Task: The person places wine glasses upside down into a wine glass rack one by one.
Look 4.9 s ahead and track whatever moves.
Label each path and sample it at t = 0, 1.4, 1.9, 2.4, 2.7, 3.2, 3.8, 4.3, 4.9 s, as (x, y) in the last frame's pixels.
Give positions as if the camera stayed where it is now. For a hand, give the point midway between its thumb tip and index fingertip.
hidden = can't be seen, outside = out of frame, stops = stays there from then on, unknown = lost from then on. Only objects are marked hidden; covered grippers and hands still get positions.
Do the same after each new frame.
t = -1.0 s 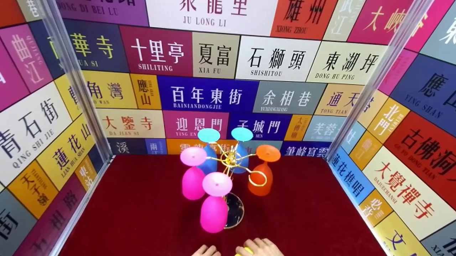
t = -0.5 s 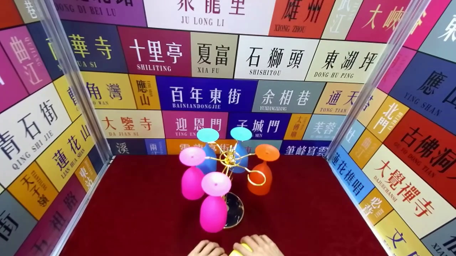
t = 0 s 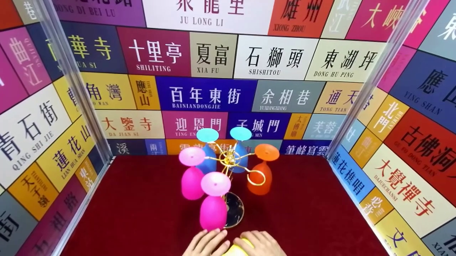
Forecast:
yellow plastic wine glass: (239, 249) (256, 209) (253, 198) (249, 193) (246, 192) (248, 191) (255, 194) (257, 197) (255, 198)
left hand: (231, 246) (216, 246) unknown
right hand: (240, 244) (255, 210) (252, 198) (249, 193) (246, 191) (248, 191) (255, 192) (257, 195) (254, 198)

